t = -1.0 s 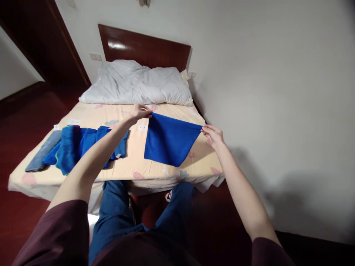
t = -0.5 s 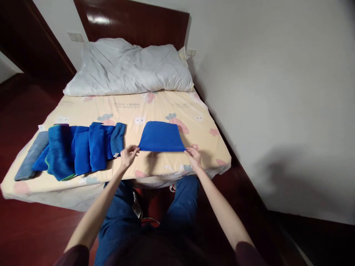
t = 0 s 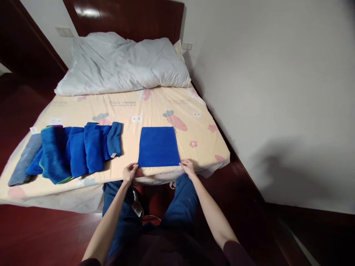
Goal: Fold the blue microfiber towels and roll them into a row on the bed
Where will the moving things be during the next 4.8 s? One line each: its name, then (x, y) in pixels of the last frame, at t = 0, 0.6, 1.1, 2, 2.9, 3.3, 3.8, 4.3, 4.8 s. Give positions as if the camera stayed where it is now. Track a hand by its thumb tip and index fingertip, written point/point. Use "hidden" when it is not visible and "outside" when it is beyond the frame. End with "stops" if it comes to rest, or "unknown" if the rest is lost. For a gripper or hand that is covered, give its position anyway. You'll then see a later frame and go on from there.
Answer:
blue microfiber towel: (159, 146) (158, 153) stops
left hand: (138, 164)/(137, 163) (137, 174)/(136, 173) (142, 140)/(140, 141) (142, 130)/(142, 129) (156, 149)/(155, 141) (142, 164)/(141, 154) (137, 184)/(136, 174) (139, 176)/(145, 169) (139, 174)/(145, 168)
right hand: (178, 162)/(181, 161) (179, 171)/(180, 168) (173, 143)/(175, 143) (174, 131)/(174, 132) (163, 145)/(164, 137) (169, 147)/(172, 141) (185, 175)/(183, 169) (179, 174)/(173, 167) (178, 171)/(171, 164)

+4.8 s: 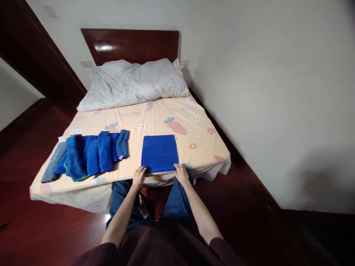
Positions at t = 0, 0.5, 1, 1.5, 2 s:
left hand: (143, 174)/(149, 168) (141, 175)/(146, 171) (142, 169)/(143, 168) stops
right hand: (178, 171)/(172, 164) (180, 169)/(176, 166) (178, 166)/(177, 164) stops

